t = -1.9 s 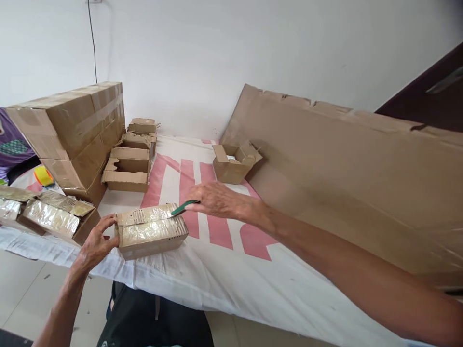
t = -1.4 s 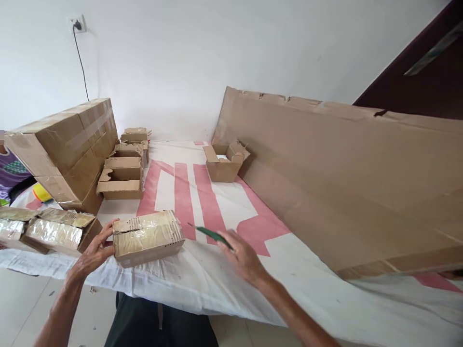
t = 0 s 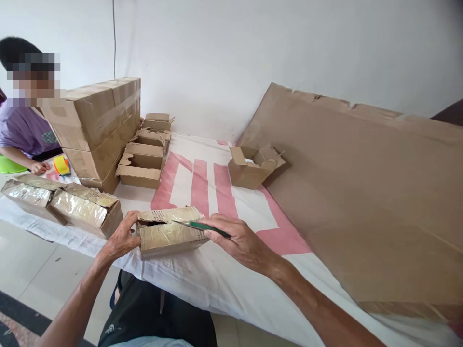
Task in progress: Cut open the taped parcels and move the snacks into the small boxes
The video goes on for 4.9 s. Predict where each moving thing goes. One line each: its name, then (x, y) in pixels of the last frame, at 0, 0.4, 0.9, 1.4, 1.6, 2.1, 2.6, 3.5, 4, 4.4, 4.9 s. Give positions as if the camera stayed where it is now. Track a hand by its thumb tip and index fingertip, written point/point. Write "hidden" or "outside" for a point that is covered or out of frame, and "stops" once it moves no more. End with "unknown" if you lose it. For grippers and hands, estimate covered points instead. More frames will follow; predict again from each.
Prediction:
green utility knife: (206, 228) (163, 222) (168, 217) (219, 213) (238, 215) (234, 258) (242, 259) stops
small taped cardboard parcel: (171, 233) (173, 237) (171, 235) (172, 226) (172, 226) (172, 236) (165, 238) (186, 236) (185, 242) (182, 233) (182, 233)
yellow snack box: hidden hidden hidden hidden (178, 227) (178, 227) (176, 236) (194, 232) (216, 204) (205, 200) (177, 158)
left hand: (139, 239)/(150, 221) (142, 240)/(151, 224) (141, 238)/(151, 221) (139, 237)/(149, 211) (145, 237)/(150, 211) (153, 248)/(149, 205) (157, 226)/(152, 212) (155, 225)/(159, 212) (163, 245)/(165, 224) (158, 200)/(158, 180) (165, 173)/(159, 169)
right hand: (206, 229)/(198, 229) (164, 222)/(158, 222) (169, 216)/(179, 220) (220, 210)/(224, 217) (237, 221)/(228, 218) (213, 242)/(207, 232) (182, 247)/(180, 234) (203, 230)/(198, 211) (236, 193)/(227, 192) (210, 174)/(203, 169) (182, 168)/(178, 150)

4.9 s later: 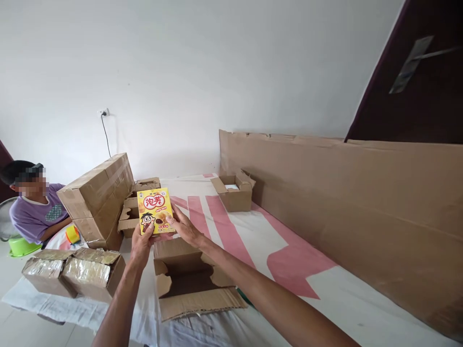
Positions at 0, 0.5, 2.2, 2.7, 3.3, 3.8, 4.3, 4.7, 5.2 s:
yellow snack box: (156, 211) (161, 219) (219, 207) (237, 215) (233, 212) (226, 215) (203, 210) (155, 215) (146, 213)
small open cardboard box: (130, 216) (130, 216) (141, 215) (145, 207) (148, 198) stops
left hand: (154, 223)/(152, 220) (160, 231)/(159, 229) (148, 229)/(145, 231) unknown
right hand: (164, 216)/(162, 202) (166, 221)/(164, 216) (226, 220)/(224, 214) (244, 232)/(242, 225) (240, 228)/(241, 222) (236, 226)/(237, 219) (210, 217)/(207, 208) (160, 218)/(157, 213) (150, 214)/(150, 210)

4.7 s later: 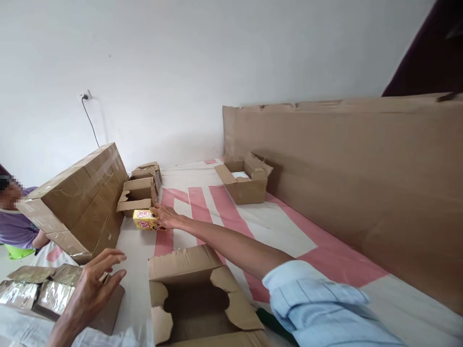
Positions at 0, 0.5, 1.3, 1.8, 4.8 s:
yellow snack box: (147, 219) (139, 215) (137, 225) (139, 219) (139, 224)
left hand: (125, 268)/(130, 261) (124, 288)/(129, 279) (140, 306)/(146, 296) (136, 300)/(138, 282) unknown
right hand: (154, 220)/(151, 214) (143, 215)/(143, 209) (144, 220)/(145, 215) (144, 215)/(147, 211) outside

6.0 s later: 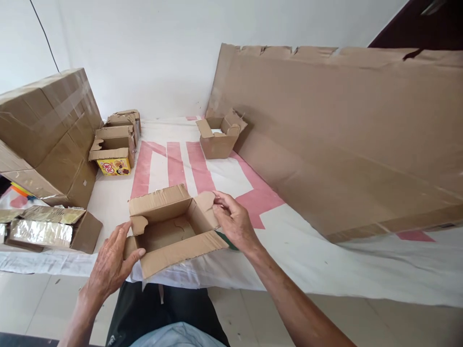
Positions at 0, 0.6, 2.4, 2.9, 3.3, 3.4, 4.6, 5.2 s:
green utility knife: (226, 239) (226, 239) (226, 239) (214, 245) (219, 245) (218, 244) (194, 234) (124, 248)
small taped cardboard parcel: (172, 231) (159, 222) hidden (107, 176) stops
small taped cardboard parcel: (55, 229) (55, 229) (55, 229) (55, 229) (62, 245) (63, 242) (155, 249) (145, 245)
left hand: (140, 248)/(135, 226) (126, 224)/(128, 211) unknown
right hand: (211, 206)/(207, 193) (188, 232)/(186, 194) (153, 197)/(156, 177) (215, 246)/(214, 237) (221, 247)/(219, 238) (221, 247)/(219, 238) (198, 233)/(198, 235) (155, 228)/(156, 231)

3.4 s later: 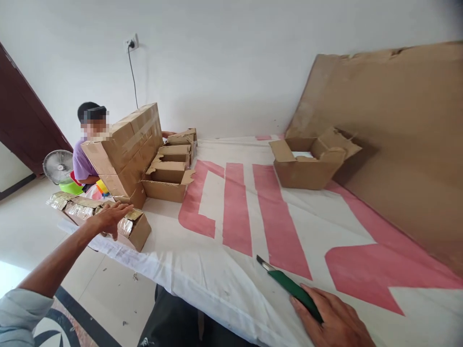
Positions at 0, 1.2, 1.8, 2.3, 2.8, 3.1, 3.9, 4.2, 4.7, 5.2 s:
green utility knife: (292, 288) (258, 260) (192, 237) (174, 230) (227, 230) (272, 236) (285, 294) stops
small taped cardboard parcel: (129, 226) (209, 257) (202, 250) (198, 248) (207, 244) (211, 246) (215, 252) (211, 250) (215, 252) (207, 252)
green and white drink carton: hidden hidden hidden hidden hidden hidden (213, 253) (210, 255) (210, 257) (220, 235)
left hand: (121, 240)/(136, 207) (171, 245)/(177, 237) (177, 254)/(182, 234) (176, 251)/(181, 229) (177, 249)/(185, 230) (180, 248)/(189, 232) (191, 268)/(188, 215) (190, 268)/(188, 216) (190, 270)/(187, 216) (181, 268)/(181, 217)
right hand: (297, 299)/(296, 288) (262, 267)/(261, 270) (210, 236)/(209, 241) (188, 230)/(197, 239) (239, 229)/(253, 239) (297, 239)/(301, 250) (291, 271)/(291, 263) (217, 250)/(211, 251) (226, 262)/(222, 259) (230, 252)/(216, 232)

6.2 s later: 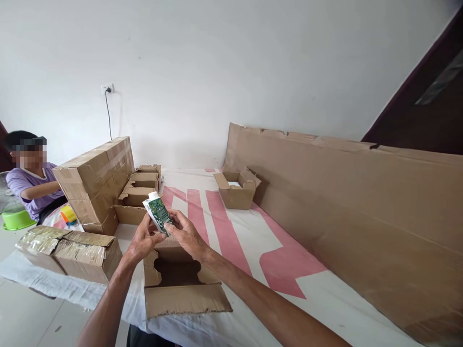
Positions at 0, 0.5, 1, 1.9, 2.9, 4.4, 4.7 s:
small taped cardboard parcel: (182, 280) (182, 280) (182, 280) (182, 280) (182, 280) (175, 257) (178, 256)
green and white drink carton: (159, 214) (163, 213) (164, 214) (165, 217) (170, 226) (143, 219) (145, 213)
left hand: (169, 235)/(164, 212) (164, 226)/(168, 210) (166, 226)/(169, 211) (164, 231)/(170, 212) (166, 238)/(167, 224) (139, 224)/(138, 218) (143, 216)/(140, 212)
right hand: (164, 224)/(162, 214) (165, 220)/(167, 215) (166, 225)/(168, 218) (168, 228)/(169, 220) (195, 246)/(189, 231) (201, 251)/(197, 240) (204, 250)/(201, 238)

